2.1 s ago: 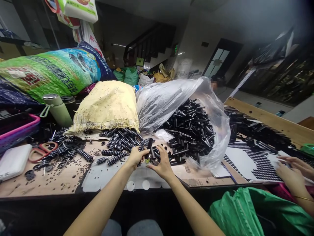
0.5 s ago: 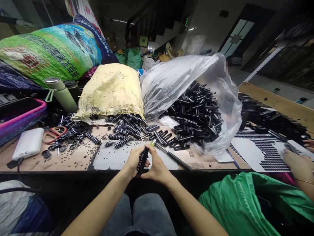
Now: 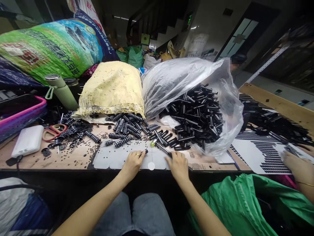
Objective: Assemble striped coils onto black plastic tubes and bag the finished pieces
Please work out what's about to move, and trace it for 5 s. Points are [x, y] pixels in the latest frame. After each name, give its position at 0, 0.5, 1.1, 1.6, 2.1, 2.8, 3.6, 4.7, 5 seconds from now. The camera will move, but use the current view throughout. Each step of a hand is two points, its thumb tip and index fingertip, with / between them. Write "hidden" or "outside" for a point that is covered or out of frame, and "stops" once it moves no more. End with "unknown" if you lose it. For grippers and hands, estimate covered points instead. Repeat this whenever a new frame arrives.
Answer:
small hammer with yellow-green head: [170, 155] [161, 165] [147, 161] [165, 161] [170, 160] [170, 160] [170, 160] [165, 157] [149, 159]
striped coil: [139, 155] [136, 153] [123, 150] hidden hidden hidden hidden hidden hidden
black plastic tube: [143, 153] [141, 153] [126, 149] hidden hidden hidden hidden hidden hidden
striped coil: hidden hidden hidden hidden [128, 140] [131, 153] [136, 159] [135, 152] [135, 155]
black plastic tube: hidden hidden hidden hidden [154, 133] [144, 154] [139, 158] [140, 151] [131, 156]
left hand: [139, 158]/[146, 151] [140, 157]/[143, 149] [117, 155]/[124, 146] [120, 140]/[120, 137] [135, 138]/[134, 138] [136, 139]/[140, 138] [141, 144]/[143, 149] [135, 156]/[141, 151] [147, 164]/[145, 150]
right hand: [163, 157]/[167, 152] [164, 168]/[163, 173] [158, 162]/[158, 167] [171, 157]/[173, 154] [152, 136]/[155, 136] [141, 172]/[146, 139] [137, 174]/[142, 142] [165, 159]/[163, 162] [152, 162]/[150, 166]

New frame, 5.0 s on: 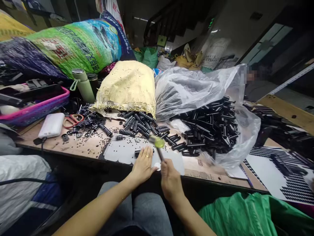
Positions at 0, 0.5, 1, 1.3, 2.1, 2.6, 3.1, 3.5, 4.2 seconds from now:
small hammer with yellow-green head: [162, 159] [162, 158] [172, 162] [173, 160] [182, 161] stops
striped coil: hidden hidden hidden hidden [148, 143] [141, 141] [141, 148] [136, 151] [136, 153]
black plastic tube: hidden hidden hidden hidden [156, 145] [153, 144] [150, 143] [144, 145] [149, 149]
black plastic tube: hidden hidden hidden hidden [158, 144] [155, 144] [152, 144] [146, 146] hidden
left hand: [154, 165]/[152, 151] [87, 148]/[92, 138] [120, 128]/[122, 127] [133, 135]/[132, 134] [157, 141]/[153, 142] [149, 141]/[146, 142] [150, 144]/[147, 145] [145, 142]/[141, 145] [139, 141]/[141, 142]
right hand: [161, 164]/[158, 167] [164, 159]/[165, 161] [172, 162]/[174, 160] [172, 160]/[174, 159] [157, 148]/[160, 145] [153, 152]/[153, 150] [152, 152]/[156, 151] [148, 156]/[151, 153] [142, 163]/[149, 137]

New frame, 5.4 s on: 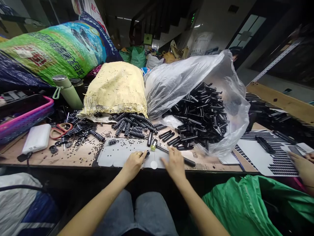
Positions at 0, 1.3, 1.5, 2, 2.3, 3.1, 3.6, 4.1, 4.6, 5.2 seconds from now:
small hammer with yellow-green head: [173, 154] [178, 160] [184, 160] [182, 160] [182, 160] [182, 160] [182, 160] [182, 160] [182, 161] [164, 158]
striped coil: [140, 157] [66, 153] hidden hidden hidden hidden hidden hidden hidden hidden
black plastic tube: [145, 155] [72, 149] hidden hidden hidden hidden hidden hidden hidden hidden
black plastic tube: [150, 139] [150, 139] [150, 139] [149, 139] [146, 141] [140, 159] [144, 156] [143, 159] [148, 153] [145, 151]
striped coil: hidden hidden hidden [121, 122] [136, 141] [139, 148] [137, 155] [140, 159] [143, 155] [140, 153]
left hand: [143, 159]/[148, 152] [74, 157]/[77, 146] [56, 146]/[50, 141] [124, 126]/[122, 118] [143, 142]/[141, 141] [144, 151]/[142, 147] [140, 141]/[143, 139] [144, 145]/[148, 147] [144, 158]/[151, 152] [150, 161]/[150, 149]
right hand: [161, 157]/[165, 149] [178, 160]/[180, 164] [182, 160]/[185, 161] [151, 147]/[149, 143] [149, 138]/[146, 134] [145, 159]/[145, 145] [138, 175]/[147, 140] [139, 175]/[146, 143] [169, 159]/[173, 154] [163, 163]/[160, 164]

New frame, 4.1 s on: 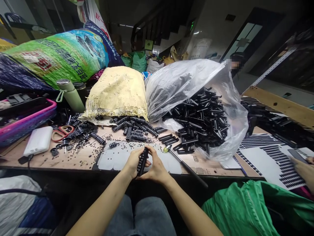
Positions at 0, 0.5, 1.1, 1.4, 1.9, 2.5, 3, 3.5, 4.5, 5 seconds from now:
small hammer with yellow-green head: [185, 166] [182, 165] [164, 162] [146, 168] [175, 163] [179, 165] stops
black plastic tube: [144, 162] [148, 157] [146, 154] [146, 153] hidden hidden hidden hidden hidden hidden
striped coil: [141, 163] [143, 159] [140, 156] [139, 156] hidden hidden hidden hidden hidden hidden
striped coil: hidden hidden hidden hidden hidden [140, 137] [140, 149] [134, 149] [125, 152] [125, 152]
black plastic tube: hidden hidden hidden hidden hidden [165, 140] [148, 148] [154, 155] [130, 148] [143, 141]
left hand: [145, 148]/[148, 150] [145, 162]/[151, 156] [150, 165]/[151, 153] [147, 160]/[150, 152] [97, 138]/[96, 133] [141, 137]/[140, 134] [149, 149]/[146, 153] [138, 147]/[139, 145] [129, 151]/[130, 145] [131, 147]/[132, 148]
right hand: [139, 179]/[147, 146] [170, 162]/[174, 157] [163, 167]/[161, 168] [150, 169]/[149, 173] [175, 161]/[176, 161] [164, 138]/[164, 136] [154, 147]/[152, 139] [149, 163]/[155, 144] [131, 149]/[128, 147] [140, 152]/[141, 152]

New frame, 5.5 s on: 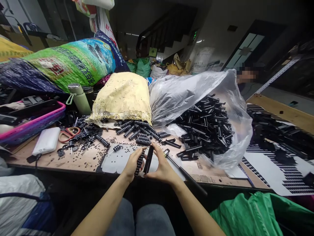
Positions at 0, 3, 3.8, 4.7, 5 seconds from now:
small hammer with yellow-green head: [184, 173] hidden [166, 176] [172, 163] [178, 165]
black plastic tube: [148, 159] hidden [141, 165] hidden hidden

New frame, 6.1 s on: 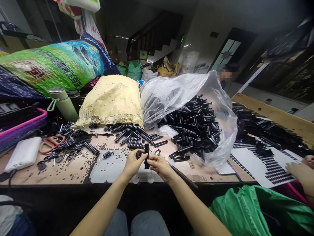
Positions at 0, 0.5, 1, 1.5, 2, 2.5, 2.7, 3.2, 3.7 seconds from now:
small hammer with yellow-green head: [176, 170] [176, 170] [176, 170] [176, 170] [176, 170] [162, 174] [157, 172] [163, 166] [172, 167]
striped coil: [139, 155] [133, 165] [136, 178] [137, 176] [142, 168] [138, 165] [138, 167] hidden hidden
black plastic tube: [147, 156] [150, 163] [140, 175] [140, 174] [147, 166] [144, 163] [134, 168] hidden hidden
left hand: [144, 153]/[143, 153] [137, 158]/[139, 155] [141, 158]/[144, 162] [142, 161]/[144, 162] [142, 171]/[148, 162] [138, 169]/[145, 162] [149, 175]/[147, 162] [56, 175]/[63, 159] [89, 143]/[86, 142]
right hand: [149, 158]/[147, 158] [141, 174]/[152, 150] [137, 195]/[141, 155] [137, 191]/[141, 157] [149, 176]/[152, 156] [163, 174]/[164, 181] [156, 175]/[155, 181] [164, 166]/[165, 170] [171, 165]/[174, 163]

